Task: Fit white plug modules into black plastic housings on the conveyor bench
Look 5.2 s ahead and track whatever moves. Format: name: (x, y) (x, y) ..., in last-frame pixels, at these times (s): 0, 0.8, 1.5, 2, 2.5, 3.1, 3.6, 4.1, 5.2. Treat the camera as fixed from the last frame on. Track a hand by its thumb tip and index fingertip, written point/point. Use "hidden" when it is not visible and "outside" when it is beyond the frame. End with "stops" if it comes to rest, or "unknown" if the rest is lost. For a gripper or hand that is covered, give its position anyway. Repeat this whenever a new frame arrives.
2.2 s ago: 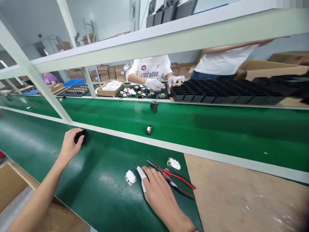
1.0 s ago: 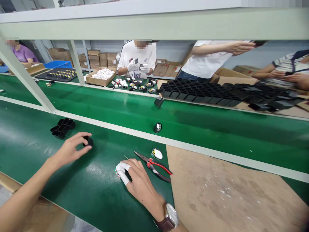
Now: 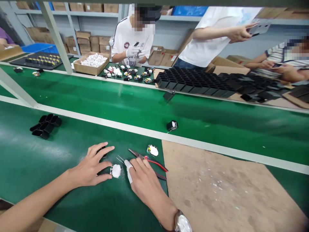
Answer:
metal tweezers: (121, 159) (135, 164) (135, 164) (135, 164) (135, 164) (135, 164) (135, 164) (135, 164) (126, 156)
white plug module: (116, 171) (115, 171) (120, 167) (118, 168) (115, 169) (116, 168) (115, 169) (115, 168) (112, 163)
black plastic housing: (104, 155) (102, 152) (101, 158) (106, 163) (106, 165) (108, 165) (107, 167) (106, 168) (106, 164)
left hand: (110, 174)/(111, 166) (106, 165)/(103, 138) (105, 164)/(107, 142) (106, 172)/(110, 158) (106, 168)/(112, 159) (108, 168)/(113, 160) (110, 170)/(114, 161) (111, 173)/(115, 161) (106, 168)/(113, 161)
right hand: (133, 169)/(128, 169) (119, 174)/(115, 158) (127, 170)/(121, 159) (124, 172)/(120, 162) (121, 175)/(118, 161) (121, 174)/(119, 158) (121, 174)/(118, 158) (122, 175)/(118, 158) (134, 165)/(133, 165)

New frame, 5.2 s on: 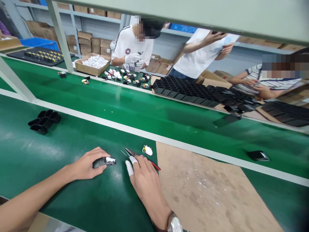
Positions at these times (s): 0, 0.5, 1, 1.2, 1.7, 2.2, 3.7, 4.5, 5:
metal tweezers: (126, 153) (120, 157) (117, 161) (118, 160) (118, 159) (118, 162) (115, 165) (115, 165) (119, 166)
white plug module: (110, 160) (113, 165) (108, 158) (109, 160) (111, 161) (113, 163) (112, 168) stops
left hand: (105, 165)/(111, 159) (110, 173)/(115, 161) (106, 161)/(110, 156) (105, 162)/(110, 158) (107, 164)/(112, 159) (109, 168)/(114, 161) (111, 174)/(113, 166) stops
right hand: (131, 163)/(130, 164) (132, 169)/(123, 161) (127, 169)/(122, 170) (128, 169)/(123, 171) (130, 171)/(123, 173) (129, 172)/(125, 177) (129, 174)/(126, 184) (125, 172)/(121, 178) (128, 172)/(122, 172)

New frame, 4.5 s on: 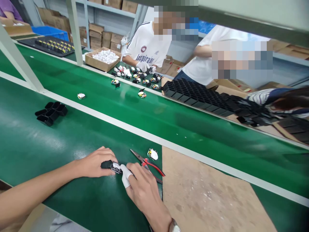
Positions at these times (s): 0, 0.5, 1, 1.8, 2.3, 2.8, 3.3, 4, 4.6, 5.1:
metal tweezers: (120, 165) (123, 167) (122, 165) (124, 161) (124, 153) (127, 154) (130, 152) (139, 165) stops
black plastic housing: (108, 165) (108, 165) (108, 165) (124, 160) (126, 151) (113, 104) (135, 116) stops
white plug module: (81, 96) (81, 96) (81, 96) (81, 96) (81, 96) (81, 96) (175, 130) (116, 176) (112, 177) (117, 183)
black plastic housing: hidden hidden hidden hidden hidden hidden hidden (44, 113) (26, 109) (100, 143)
left hand: (114, 174)/(117, 165) (114, 173)/(117, 166) (115, 173)/(116, 165) (111, 152)/(108, 151) (109, 140)/(104, 139) (107, 104)/(103, 99) (131, 119)/(134, 111) (56, 114)/(48, 105) (25, 113)/(23, 114) (99, 150)/(98, 151)
right hand: (129, 174)/(125, 178) (133, 174)/(126, 173) (131, 175)/(126, 180) (131, 164)/(127, 156) (131, 166)/(125, 158) (120, 165)/(120, 158) (127, 160)/(127, 158) (124, 175)/(110, 163) (116, 173)/(108, 166) (114, 176)/(110, 163)

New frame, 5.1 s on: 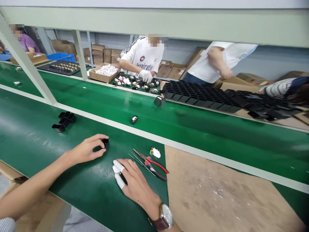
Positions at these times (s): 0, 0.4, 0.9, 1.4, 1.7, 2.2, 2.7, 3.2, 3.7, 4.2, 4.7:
white plug module: (117, 168) (121, 172) (120, 170) (124, 163) (121, 164) stops
black plastic housing: (105, 143) (110, 153) (111, 154) (111, 157) (114, 160) (112, 162) stops
left hand: (104, 149)/(103, 150) (112, 160)/(116, 147) (109, 161)/(117, 144) (112, 165)/(117, 152) (114, 165)/(121, 153) (115, 167)/(121, 155) (115, 166)/(122, 156) (116, 166)/(122, 157) (116, 169)/(122, 156) stops
right hand: (119, 173)/(114, 161) (124, 177)/(118, 164) (127, 172)/(119, 157) (130, 166)/(127, 154) (126, 168)/(125, 154) (125, 169)/(125, 153) (126, 170)/(123, 154) (127, 170)/(123, 155) (126, 170)/(125, 155) (123, 169)/(120, 165) (124, 170)/(121, 165)

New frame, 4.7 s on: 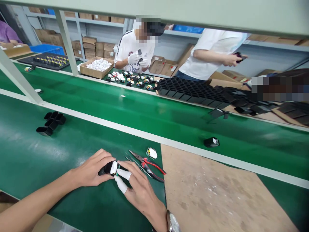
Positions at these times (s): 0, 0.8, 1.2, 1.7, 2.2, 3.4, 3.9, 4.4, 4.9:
metal tweezers: (139, 166) (139, 166) (139, 166) (139, 166) (139, 166) (120, 163) (118, 166) stops
black plastic housing: (107, 169) (108, 167) (107, 162) (106, 166) (105, 170) (103, 169) (105, 169) stops
left hand: (113, 176)/(117, 162) (108, 170)/(115, 160) (108, 168)/(112, 154) (109, 170)/(114, 158) (111, 175)/(115, 163) (111, 181)/(115, 163) (112, 184)/(115, 164) (112, 184)/(118, 164) (113, 184)/(118, 164)
right hand: (120, 176)/(116, 171) (121, 176)/(117, 172) (124, 177)/(120, 170) (122, 178)/(118, 172) (118, 178)/(114, 174) (131, 172)/(125, 174) (131, 176)/(126, 181) (129, 179)/(125, 186) (131, 177)/(128, 183)

